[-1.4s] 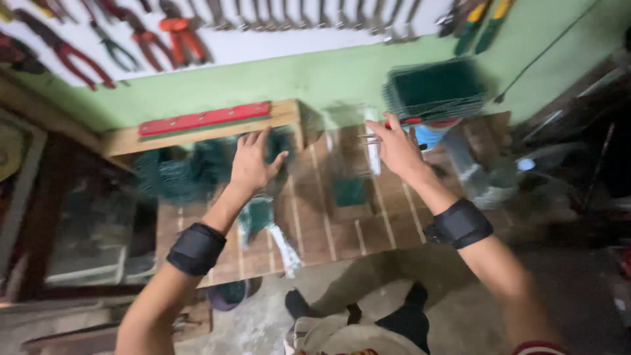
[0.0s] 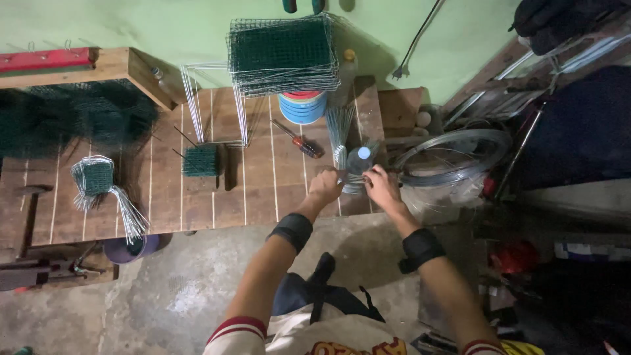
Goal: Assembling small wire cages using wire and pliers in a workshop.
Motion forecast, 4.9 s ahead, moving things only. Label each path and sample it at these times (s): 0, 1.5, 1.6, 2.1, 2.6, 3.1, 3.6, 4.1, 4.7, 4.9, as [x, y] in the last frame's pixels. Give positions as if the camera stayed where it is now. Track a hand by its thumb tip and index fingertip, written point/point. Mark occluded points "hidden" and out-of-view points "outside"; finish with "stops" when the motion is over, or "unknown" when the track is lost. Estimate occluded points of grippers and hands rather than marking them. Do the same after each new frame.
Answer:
red-handled pliers: [369, 179] [378, 192] [378, 196] [368, 195] [331, 170] [315, 172] [310, 161] [288, 135] [247, 123] [247, 123]
bent wire frame with long tail: hidden [358, 159] [359, 159] [340, 152] [260, 129] [227, 133] [206, 128] [203, 128] [217, 133] [217, 131]
small green mesh square: hidden hidden hidden hidden [301, 166] [296, 170] [291, 163] [271, 127] [233, 116] [232, 117]
left hand: [345, 181]/[345, 173] [350, 177]/[350, 163] [351, 182]/[351, 166] [334, 167]/[334, 152] [257, 141]/[257, 125] [225, 142]/[223, 126] [205, 139]/[204, 123] [200, 137]/[199, 121] [200, 144]/[197, 113] [201, 146]/[212, 130]
right hand: [365, 182]/[364, 173] [366, 192]/[367, 185] [369, 194]/[368, 188] [358, 185]/[358, 177] [314, 184]/[328, 156] [303, 190]/[308, 154] [296, 180]/[302, 144] [270, 148]/[284, 102] [236, 124]/[231, 123] [236, 119]/[231, 119]

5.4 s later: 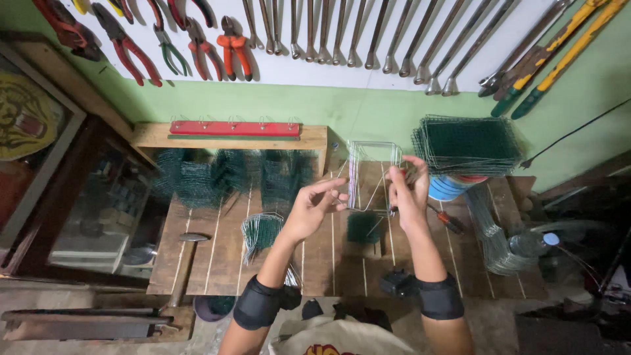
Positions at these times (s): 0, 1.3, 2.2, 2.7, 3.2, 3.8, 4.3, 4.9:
red-handled pliers: [400, 187] [402, 188] [410, 193] [420, 194] [422, 191] [425, 193] [427, 195] [438, 194]
bent wire frame with long tail: [355, 179] [358, 161] [368, 171] [376, 170] [381, 168] [381, 166] [381, 162] [388, 168]
small green mesh square: [379, 170] [372, 157] [378, 168] [385, 167] [387, 164] [388, 161] [387, 161] [391, 168]
left hand: [335, 190]/[345, 179] [348, 185]/[332, 150] [376, 196]/[358, 156] [383, 198]/[367, 161] [384, 193]/[371, 157] [384, 192]/[372, 156] [384, 194]/[368, 152] [388, 200]/[378, 159]
right hand: [392, 170]/[404, 158] [392, 174]/[392, 167] [396, 182]/[392, 172] [406, 175]/[398, 176] [408, 176]/[399, 177] [413, 179]/[402, 176] [416, 182]/[405, 171] [422, 191]/[420, 181]

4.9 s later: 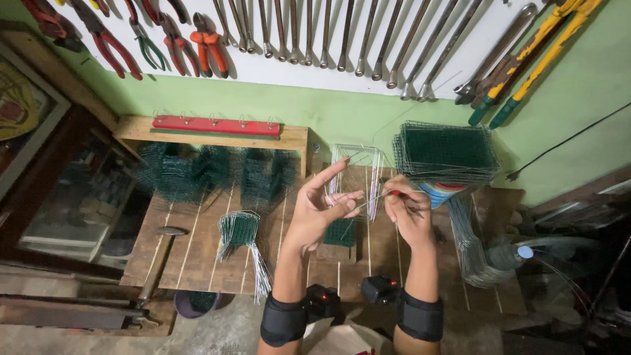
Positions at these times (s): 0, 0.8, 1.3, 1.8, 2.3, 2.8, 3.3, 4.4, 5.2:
red-handled pliers: [404, 200] [418, 207] [414, 206] [412, 200] [407, 202] [389, 199] [375, 206] stops
bent wire frame with long tail: [355, 172] [361, 177] [361, 173] [361, 169] [360, 169] [341, 163] [329, 166] stops
small green mesh square: [358, 173] [363, 178] [363, 174] [363, 170] [363, 168] [345, 162] [331, 168] [332, 174] [329, 178]
left hand: [351, 203]/[344, 163] [354, 205]/[352, 167] [355, 203]/[350, 162] [355, 200]/[350, 163] [358, 204]/[348, 164] [341, 199]/[326, 154] [327, 200]/[316, 159] [332, 202]/[319, 164] [332, 207]/[321, 163]
right hand: [390, 197]/[387, 186] [395, 198]/[393, 194] [391, 194]/[394, 188] [392, 190]/[390, 190] [389, 189]/[388, 190] [375, 185]/[371, 179] [360, 189]/[358, 182] stops

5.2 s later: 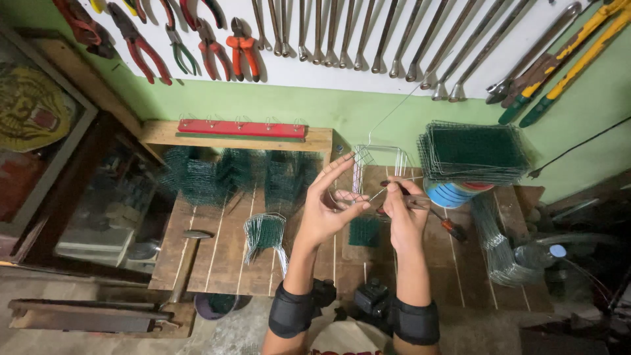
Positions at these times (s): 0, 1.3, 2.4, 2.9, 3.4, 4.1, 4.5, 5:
red-handled pliers: [405, 201] [403, 201] [390, 190] stops
left hand: [364, 203]/[353, 160] [359, 206]/[352, 163] [352, 207]/[342, 159] [355, 207]/[346, 160] [352, 206]/[345, 161] stops
right hand: [391, 185]/[389, 180] [388, 184]/[383, 181] [389, 192]/[385, 187] [387, 188]/[386, 186] [386, 185]/[383, 195] [390, 185]/[389, 183] [386, 186]/[387, 187] [384, 188]/[389, 190]

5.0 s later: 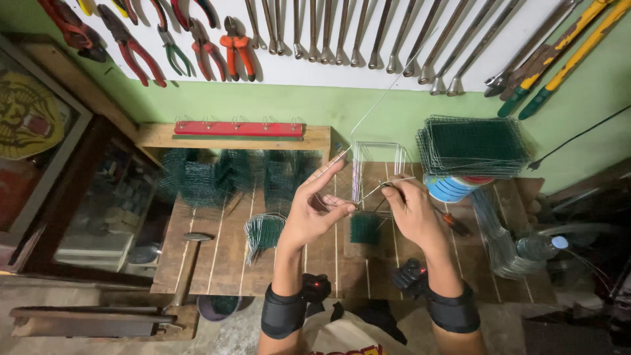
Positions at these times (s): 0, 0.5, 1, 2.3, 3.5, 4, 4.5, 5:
red-handled pliers: [392, 187] [394, 190] [397, 178] [383, 178] [396, 190] stops
bent wire frame with long tail: [351, 165] [356, 178] [346, 168] [359, 173] [354, 167] stops
left hand: [350, 207]/[343, 160] [351, 217]/[348, 164] [353, 212]/[343, 162] [353, 197]/[358, 175] [352, 208]/[344, 166] stops
right hand: [384, 187]/[389, 188] [385, 197]/[392, 187] [383, 183]/[393, 170] [384, 176]/[383, 195] [389, 186]/[392, 205] [394, 197]/[391, 193] [387, 192]/[389, 197] [386, 191]/[389, 200]

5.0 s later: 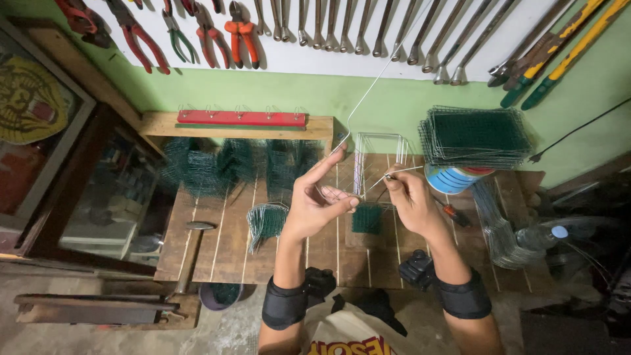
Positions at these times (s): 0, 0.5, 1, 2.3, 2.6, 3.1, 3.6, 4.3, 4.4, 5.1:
red-handled pliers: [394, 179] [395, 183] [394, 181] [412, 187] [412, 190] [417, 189] [414, 183] [401, 168] [401, 168] [424, 166]
small green mesh square: [348, 173] [350, 174] [348, 173] [348, 174] [348, 175] [350, 176] [349, 168] [352, 166] [353, 166] [374, 146]
left hand: [352, 200]/[343, 152] [354, 201]/[345, 152] [352, 202]/[343, 152] [353, 202]/[342, 151] [353, 202]/[342, 152] [356, 201]/[345, 151] [356, 195]/[339, 147] [344, 180]/[322, 143] [339, 173]/[332, 146] [363, 166]/[338, 139]
right hand: [387, 180]/[390, 190] [389, 180]/[391, 197] [390, 185]/[389, 182] [387, 178]/[385, 180] [389, 180]/[387, 180] [390, 180]/[389, 180] [392, 172]/[385, 170] [381, 165]/[384, 172] [381, 167]/[384, 174] [405, 158]/[408, 146]

